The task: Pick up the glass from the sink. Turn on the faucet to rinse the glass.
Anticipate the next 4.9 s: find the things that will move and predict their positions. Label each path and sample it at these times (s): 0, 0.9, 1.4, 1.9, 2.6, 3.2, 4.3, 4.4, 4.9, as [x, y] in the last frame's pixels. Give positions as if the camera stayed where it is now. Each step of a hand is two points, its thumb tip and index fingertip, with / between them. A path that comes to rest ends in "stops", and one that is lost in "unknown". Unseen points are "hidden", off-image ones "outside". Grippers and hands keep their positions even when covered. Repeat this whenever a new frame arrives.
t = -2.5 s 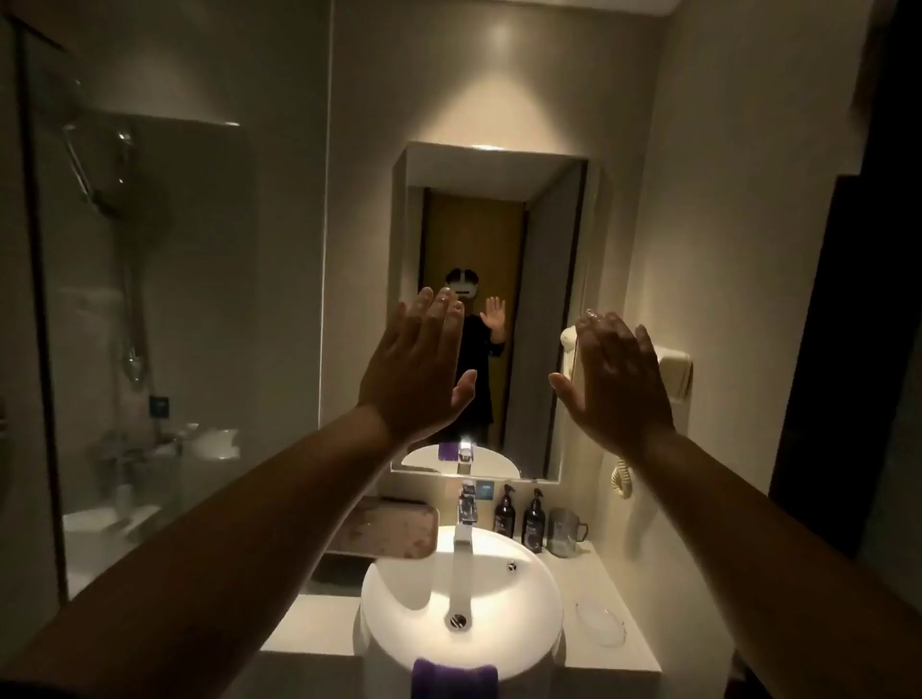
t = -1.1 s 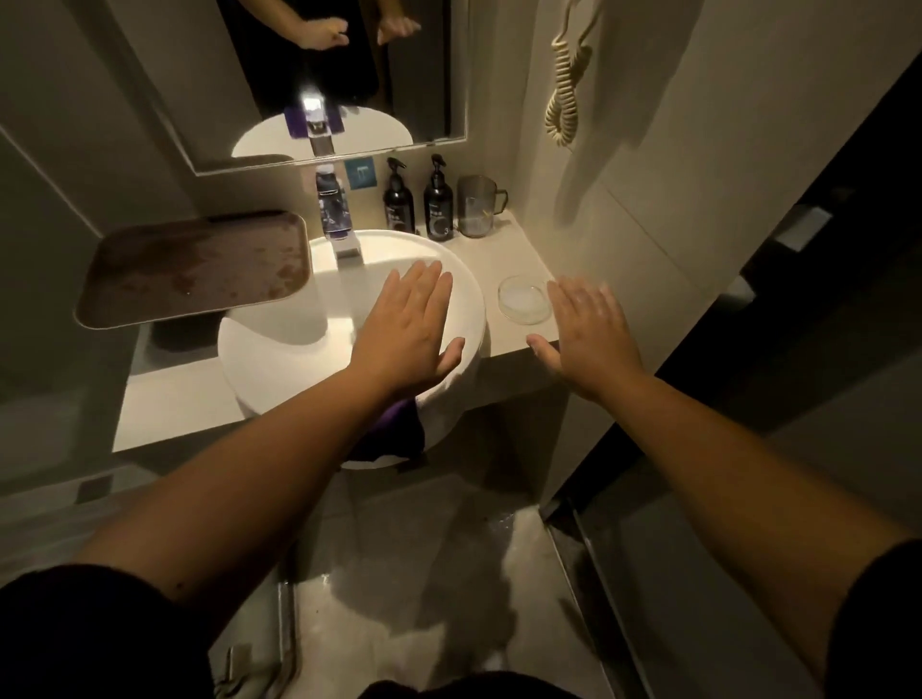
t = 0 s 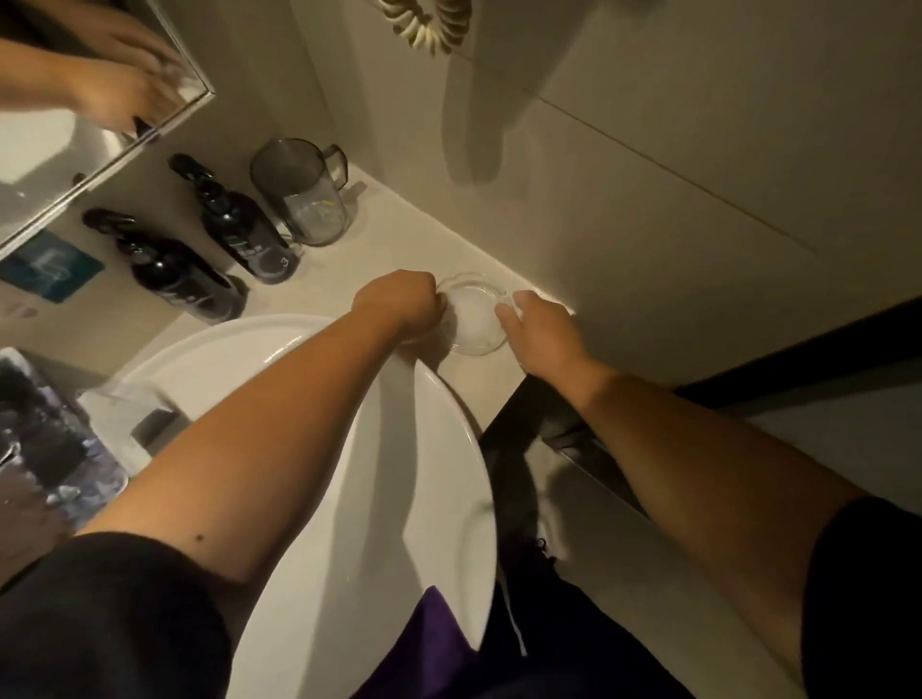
clear glass dish: [473, 316] [446, 261] [323, 410] [236, 507] [208, 504] [203, 497] [243, 521] [216, 503] [211, 502]
chrome faucet handle: [20, 411] [20, 411] [20, 411] outside outside outside stops
left hand: [438, 289]/[420, 293] [403, 249]/[401, 251] [249, 438]/[289, 427] [162, 556]/[216, 541] [121, 551]/[161, 521] [114, 550]/[159, 520] [178, 532]/[208, 545] [171, 548]/[202, 538] [158, 542]/[201, 531]
right hand: [502, 304]/[516, 308] [493, 232]/[501, 261] [347, 358]/[366, 378] [30, 463]/outside outside [142, 418]/[167, 372] [211, 490]/[201, 513] [219, 482]/[210, 486] [219, 473]/[213, 500]

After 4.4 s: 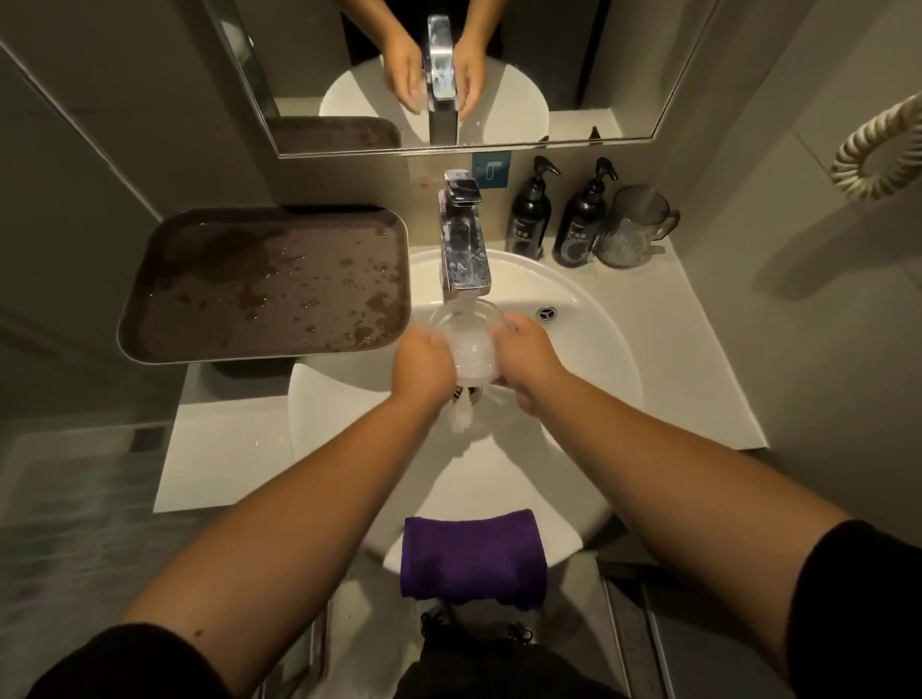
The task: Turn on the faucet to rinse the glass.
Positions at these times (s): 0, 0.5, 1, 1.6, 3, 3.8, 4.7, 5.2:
clear glass dish: [468, 343] [468, 339] [464, 333] [483, 366] [454, 332] [469, 359] [465, 342] [474, 341]
left hand: [439, 342]/[448, 353] [436, 333]/[450, 350] [429, 328]/[443, 345] [447, 346]/[458, 337] [426, 320]/[430, 329] [444, 301]/[452, 328] [419, 309]/[446, 324] [453, 301]/[468, 317]
right hand: [488, 331]/[477, 331] [490, 328]/[478, 338] [484, 323]/[473, 333] [487, 309]/[465, 349] [475, 296]/[463, 314] [481, 300]/[482, 318] [486, 301]/[477, 321] [465, 343]/[463, 308]

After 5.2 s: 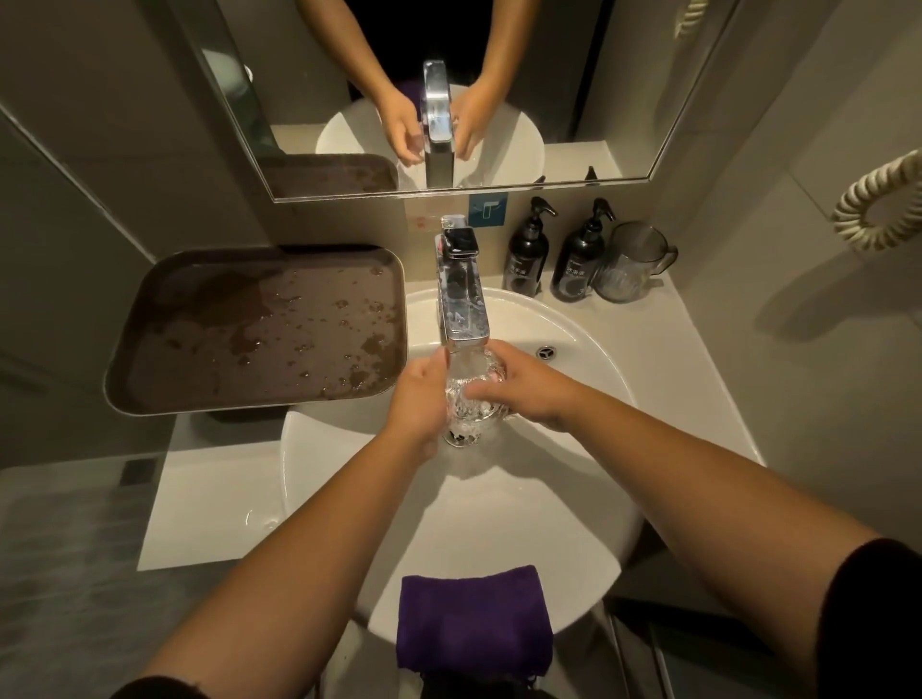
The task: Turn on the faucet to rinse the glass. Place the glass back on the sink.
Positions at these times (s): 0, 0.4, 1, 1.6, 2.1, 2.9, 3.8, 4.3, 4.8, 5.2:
clear glass dish: [473, 386] [469, 401] [463, 393] [456, 407] [494, 428] [338, 448] [196, 501] [209, 498] [210, 493] [203, 499]
left hand: [451, 347]/[466, 361] [457, 360]/[459, 388] [420, 352]/[443, 377] [409, 355]/[424, 399] [463, 400]/[454, 426] [272, 453]/[289, 452] [138, 518]/[147, 511] [154, 517]/[153, 502] [161, 505]/[154, 497] [166, 540]/[168, 525]
right hand: [463, 389]/[461, 351] [483, 355]/[469, 381] [451, 253]/[427, 225] [518, 367]/[507, 412] [497, 407]/[487, 432] [373, 423]/[370, 405] [210, 503]/[225, 463] [236, 490]/[242, 455] [235, 495]/[256, 455] [229, 513]/[241, 505]

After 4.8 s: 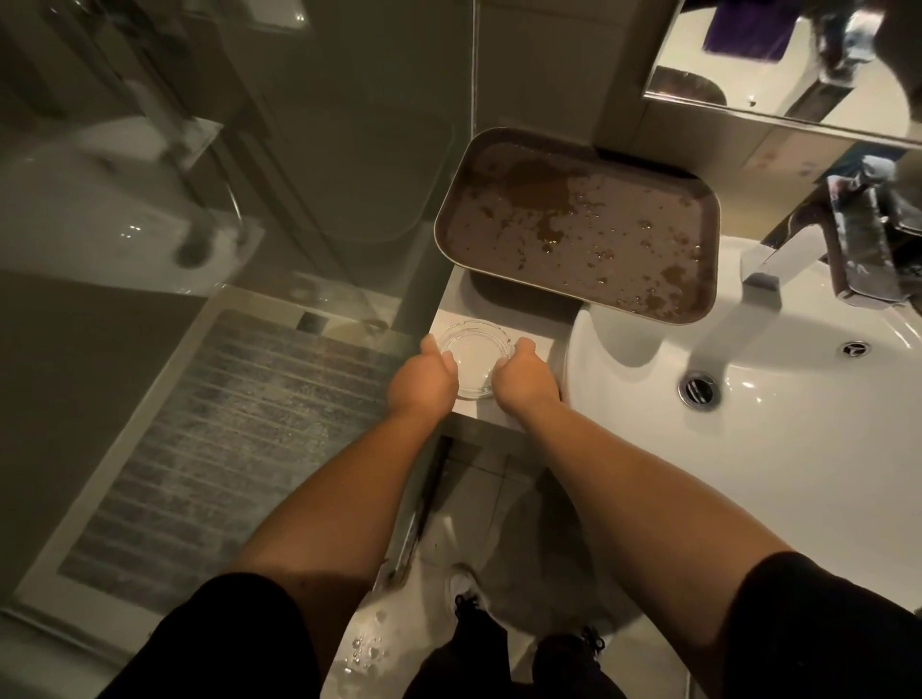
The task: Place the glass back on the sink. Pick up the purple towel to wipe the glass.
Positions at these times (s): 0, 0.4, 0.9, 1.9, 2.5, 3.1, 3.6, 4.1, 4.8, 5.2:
clear glass dish: [474, 357] [473, 360] [473, 360] [473, 360] [473, 360] [468, 364] [473, 362] [473, 373] stops
purple towel: [726, 577] [726, 577] [726, 577] [728, 577] [571, 456] [477, 348] [474, 364] [469, 372] [467, 369] [495, 391]
left hand: [442, 350]/[427, 342] [460, 380]/[452, 369] [743, 530]/[701, 517] [708, 579]/[712, 566] [544, 436]/[551, 415] [430, 357]/[426, 355] [429, 351]/[426, 346] [434, 350]/[422, 353] [439, 359]/[426, 361] [441, 374]/[430, 371]
right hand: [497, 367]/[516, 340] [526, 379]/[527, 377] [786, 525]/[802, 558] [789, 606]/[779, 598] [583, 450]/[580, 442] [520, 381]/[471, 348] [485, 366]/[485, 355] [479, 377]/[484, 379] [481, 385]/[459, 375] [492, 377]/[488, 372]

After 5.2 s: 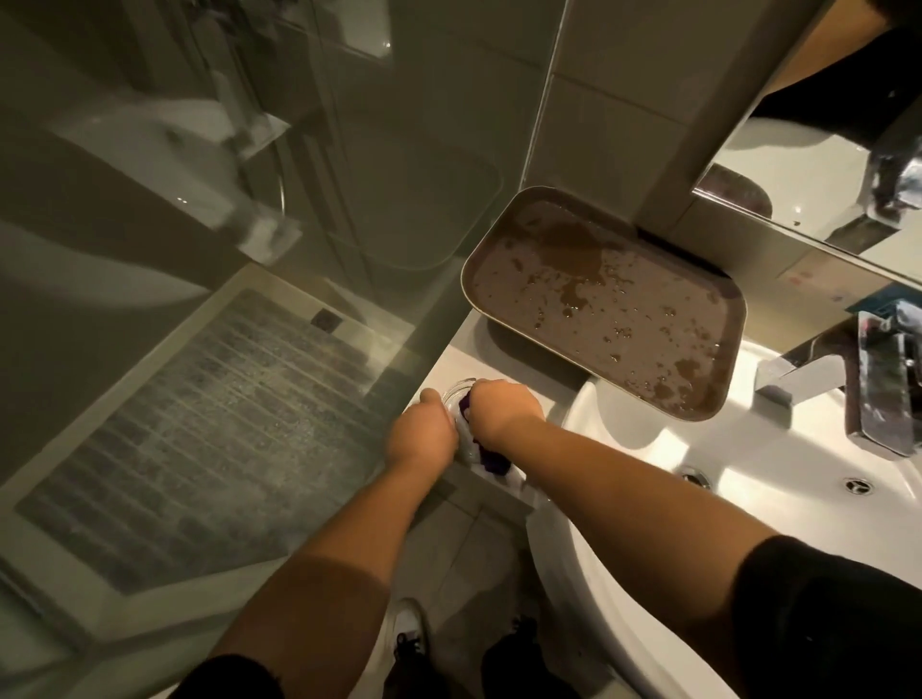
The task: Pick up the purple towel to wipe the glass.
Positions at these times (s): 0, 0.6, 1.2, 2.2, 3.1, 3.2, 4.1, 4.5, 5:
clear glass dish: [468, 421] [489, 418] [494, 414] [469, 423] [483, 423] [485, 424] [470, 420] [489, 420] [487, 420]
purple towel: [486, 440] [490, 402] [481, 390] [472, 399] [472, 406] [473, 405] [486, 432] [480, 401] [483, 407]
left hand: [436, 411]/[426, 404] [459, 399]/[447, 391] [464, 395]/[452, 389] [445, 415]/[431, 419] [450, 398]/[442, 395] [452, 398]/[444, 393] [447, 420]/[434, 414] [459, 396]/[448, 391] [454, 388]/[445, 386]
right hand: [485, 426]/[483, 420] [494, 404]/[492, 396] [499, 411]/[481, 394] [478, 419]/[472, 405] [478, 410]/[472, 408] [478, 406]/[472, 404] [491, 415]/[488, 401] [483, 400]/[479, 393] [483, 403]/[474, 399]

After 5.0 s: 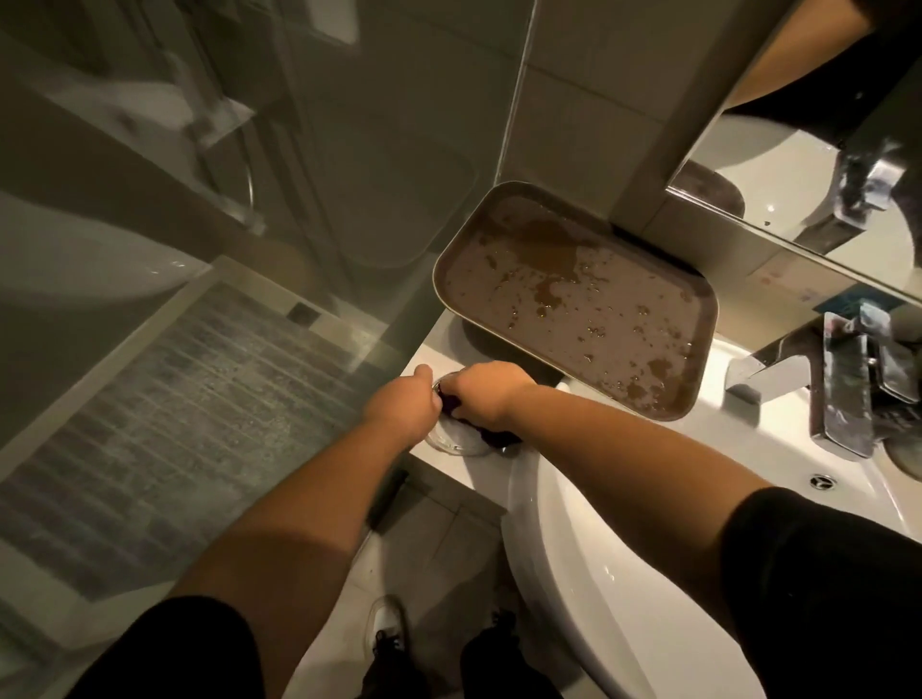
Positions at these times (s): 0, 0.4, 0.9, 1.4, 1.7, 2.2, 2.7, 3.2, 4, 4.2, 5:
clear glass dish: [461, 421] [442, 414] [442, 408] [444, 411] [450, 408] [541, 417] [600, 336] [672, 337] [708, 287] [738, 322] [714, 313]
purple towel: [457, 408] [456, 429] [456, 435] [509, 425] [553, 432] [574, 350] [668, 328] [712, 244] [803, 216] [788, 212] [819, 272]
left hand: [427, 388]/[419, 387] [419, 412]/[406, 408] [422, 398]/[412, 391] [401, 393]/[401, 382] [412, 394]/[426, 393] [512, 349]/[515, 384] [554, 301]/[560, 296] [642, 269]/[635, 302] [668, 263]/[674, 284] [720, 243]/[701, 285] [678, 290]/[680, 312]
right hand: [456, 404]/[448, 400] [455, 397]/[459, 389] [464, 412]/[460, 389] [500, 396]/[500, 395] [564, 424]/[555, 412] [594, 339]/[550, 314] [665, 344]/[696, 291] [731, 269]/[715, 187] [808, 245]/[810, 168] [802, 231]/[778, 164] [809, 285]/[824, 222]

